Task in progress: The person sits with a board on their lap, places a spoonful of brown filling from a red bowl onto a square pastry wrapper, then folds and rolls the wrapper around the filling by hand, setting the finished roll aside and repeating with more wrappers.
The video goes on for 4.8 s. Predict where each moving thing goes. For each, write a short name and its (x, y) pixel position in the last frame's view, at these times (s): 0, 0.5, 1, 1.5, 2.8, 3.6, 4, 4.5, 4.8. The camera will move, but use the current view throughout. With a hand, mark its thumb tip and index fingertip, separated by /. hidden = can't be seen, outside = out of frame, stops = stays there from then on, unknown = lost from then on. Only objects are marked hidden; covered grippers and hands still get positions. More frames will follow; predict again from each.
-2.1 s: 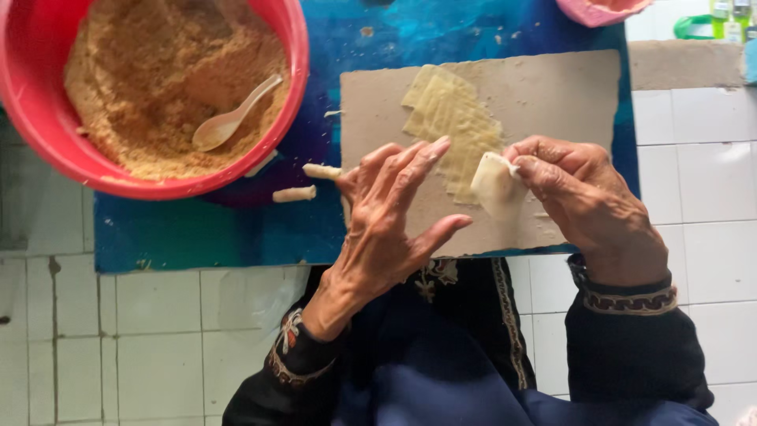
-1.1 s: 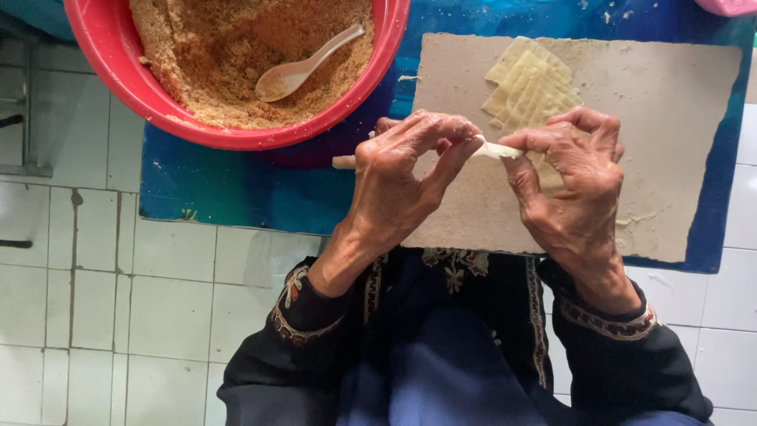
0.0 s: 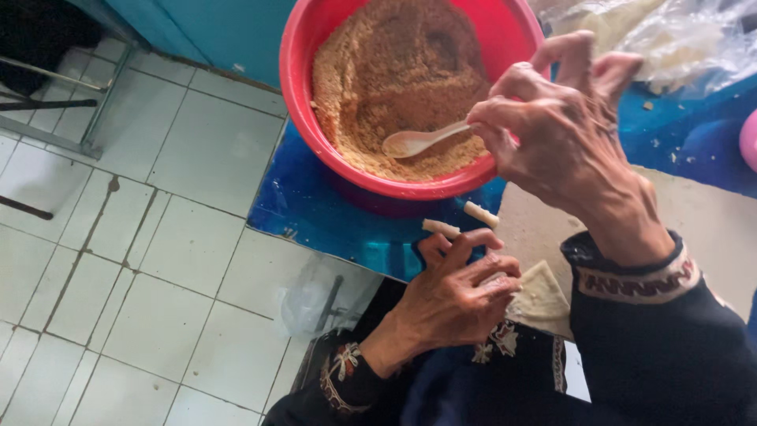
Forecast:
white plastic spoon: (431, 137) (424, 122) (409, 110) (544, 188) (558, 306) (465, 192) (417, 134) stops
pale pastry wrapper: (538, 296) (538, 296) (538, 296) (538, 296) (518, 290) (521, 288) (523, 290) (514, 290) (516, 291)
left hand: (506, 298)/(515, 290) (509, 315)/(512, 292) (500, 314)/(507, 288) (497, 316)/(505, 285) (486, 305)/(492, 278) (487, 299)/(492, 267) (492, 301)/(489, 270) (482, 300)/(481, 290) (484, 297)/(487, 289)
right hand: (479, 134)/(480, 127) (452, 119)/(455, 108) (428, 99)/(430, 103) (577, 188)/(567, 177) (585, 331)/(582, 307) (563, 146)/(540, 136) (562, 265)/(568, 256) (538, 311)/(548, 307) (541, 312)/(550, 304)

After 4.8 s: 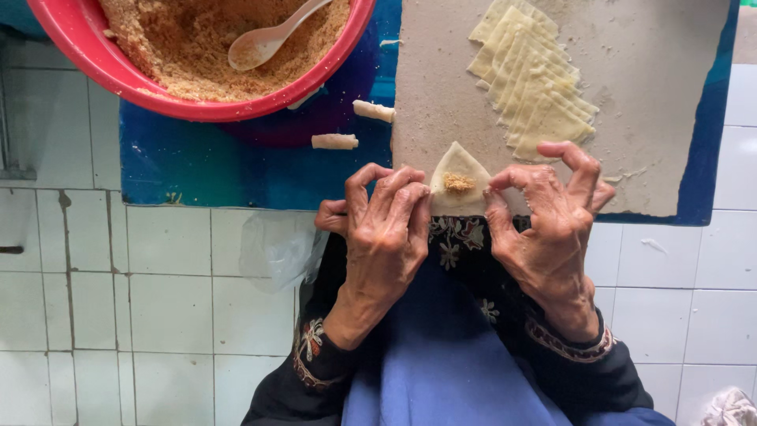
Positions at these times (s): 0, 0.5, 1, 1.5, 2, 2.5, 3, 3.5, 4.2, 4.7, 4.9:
pale pastry wrapper: (458, 182) (454, 179) (453, 176) (453, 173) (452, 169) (451, 164) (454, 162) (451, 156) (453, 153) stops
left hand: (426, 199)/(423, 190) (443, 195)/(434, 184) (430, 200)/(446, 182) (425, 202)/(441, 183) (437, 194)/(444, 177) (433, 185)/(446, 172) (438, 188)/(444, 169) (436, 176)/(442, 161) (426, 183)/(442, 156) (424, 185)/(447, 151) (441, 179)/(441, 144)
right hand: (492, 196)/(495, 185) (472, 194)/(471, 174) (474, 194)/(471, 176) (462, 212)/(463, 190) (473, 191)/(462, 168) (466, 179)/(467, 166) (466, 180)/(461, 167) (462, 172)/(460, 161) (470, 167)/(463, 159) (462, 158)/(466, 149) (469, 155)/(471, 151)

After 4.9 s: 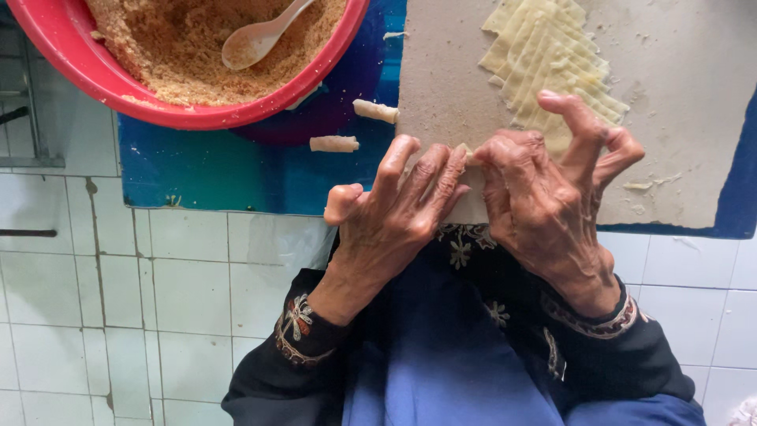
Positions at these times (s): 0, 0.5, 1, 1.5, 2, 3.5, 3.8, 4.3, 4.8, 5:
white plastic spoon: (276, 28) (276, 28) (276, 28) (276, 28) (276, 28) (276, 28) (276, 28) outside outside outside
pale pastry wrapper: (467, 154) (473, 142) (461, 119) (380, 120) (374, 135) stops
pale pastry wrapper: (582, 121) (582, 121) (582, 121) (582, 121) (577, 126) (470, 173) (477, 172) stops
left hand: (450, 183)/(450, 146) (453, 187)/(452, 138) (442, 134)/(450, 93) (382, 135)/(378, 99) (512, 158)/(558, 117) (439, 192)/(451, 185) (435, 201)/(445, 191) (449, 215)/(451, 193) (447, 216)/(453, 191) (448, 212)/(452, 185)
right hand: (480, 158)/(483, 154) (503, 167)/(491, 129) (564, 185)/(576, 148) (580, 166)/(583, 157) (577, 146)/(587, 136) (503, 180)/(498, 166) outside outside outside outside

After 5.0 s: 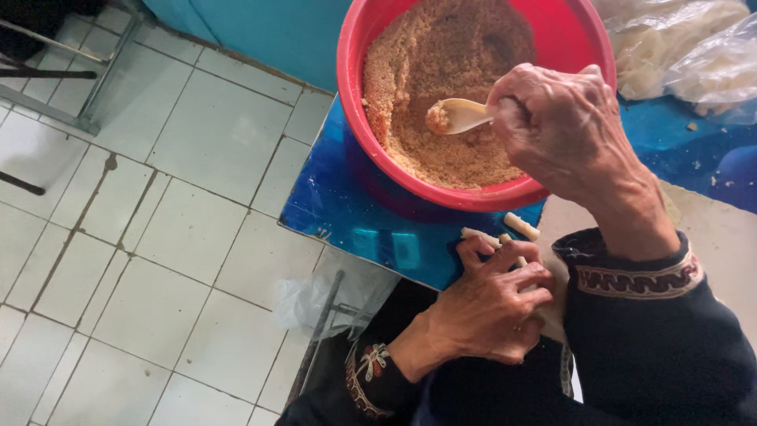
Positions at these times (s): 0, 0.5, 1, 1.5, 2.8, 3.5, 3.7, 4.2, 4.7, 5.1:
white plastic spoon: (479, 114) (568, 144) (586, 147) (627, 227) (595, 318) (566, 328) (576, 318) (617, 324) (467, 144) (476, 166)
pale pastry wrapper: (571, 305) (571, 305) (571, 305) (571, 305) (564, 307) (563, 309) (562, 309) (560, 308) (553, 308) (563, 309)
left hand: (530, 328)/(540, 306) (525, 326)/(535, 306) (523, 321)/(532, 305) (525, 324)/(538, 310) (528, 308)/(531, 299) (515, 336)/(530, 300) (516, 335)/(529, 296) (520, 328)/(529, 297) (525, 316)/(529, 295) (527, 316)/(529, 310)
right hand: (508, 101)/(505, 108) (585, 129)/(586, 134) (607, 138)/(604, 136) (664, 229)/(649, 225) (612, 328)/(631, 334) (581, 342)/(598, 339) (592, 334)/(613, 336) (631, 337)/(648, 338) (541, 183)/(521, 159) (601, 318)/(611, 309)

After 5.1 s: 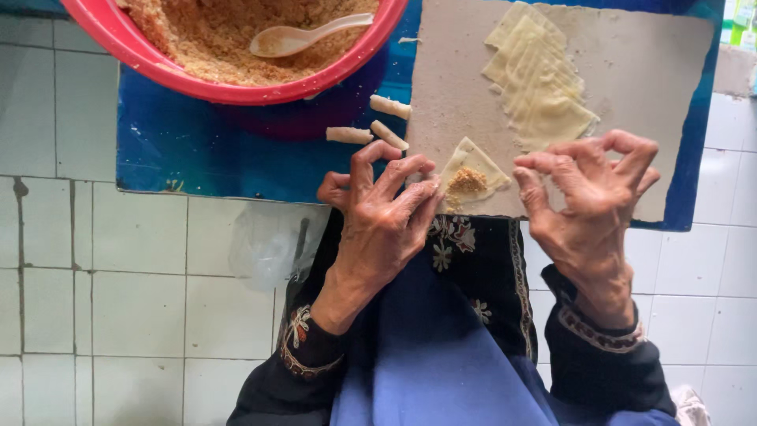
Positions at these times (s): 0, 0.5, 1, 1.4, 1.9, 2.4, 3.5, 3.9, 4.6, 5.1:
pale pastry wrapper: (470, 178) (465, 178) (457, 176) (459, 175) (463, 171) (465, 170) (465, 166) (465, 163) stops
left hand: (438, 197)/(436, 189) (434, 190)/(432, 178) (431, 196)/(432, 186) (436, 195)/(443, 181) (436, 194)/(447, 184) (443, 204)/(450, 196) (448, 190)/(453, 182) (448, 189)/(450, 181) (451, 180)/(456, 171) (445, 182)/(454, 171)
right hand: (516, 174)/(521, 162) (496, 183)/(511, 182) (482, 190)/(480, 179) (474, 189)/(479, 181) (470, 194)/(471, 178) (471, 204)/(471, 183) (474, 186)/(473, 166) (469, 181)/(464, 169) (471, 182)/(478, 168) (479, 185)/(474, 170)

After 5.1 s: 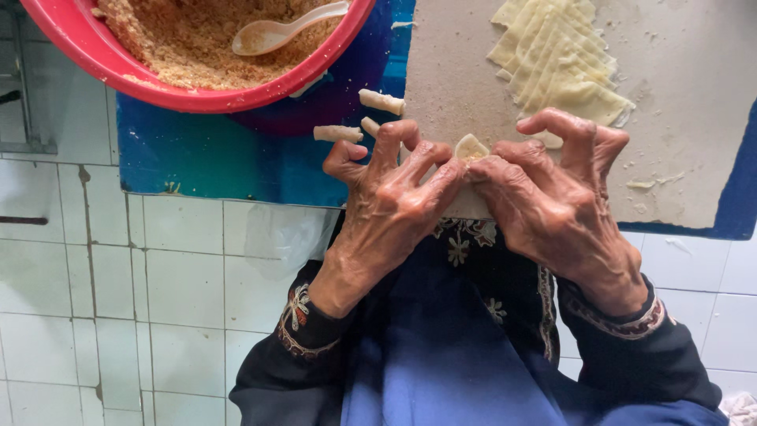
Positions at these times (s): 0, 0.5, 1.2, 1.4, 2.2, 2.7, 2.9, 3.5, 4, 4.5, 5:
pale pastry wrapper: (471, 153) (467, 152) (468, 147) (469, 145) (470, 134) (470, 116) (461, 106) (352, 107) stops
pale pastry wrapper: (591, 101) (591, 101) (591, 101) (591, 101) (591, 101) (591, 101) (591, 101) (591, 101) (569, 106) (559, 117) (637, 4)
left hand: (449, 178)/(458, 167) (446, 178)/(455, 162) (436, 173)/(464, 147) (440, 172)/(460, 145) (459, 162)/(460, 120) (355, 137)/(308, 103) (341, 131)/(296, 99) (379, 138)/(337, 103) (522, 167)/(538, 127) (523, 174)/(527, 136) (527, 173)/(530, 137)
right hand: (487, 181)/(479, 166) (483, 170)/(482, 154) (475, 164)/(474, 152) (480, 162)/(478, 154) (481, 157)/(477, 138) (483, 139)/(491, 106) (466, 113)/(462, 92) (573, 143)/(579, 125) (571, 137)/(576, 123) (575, 138)/(575, 121) outside

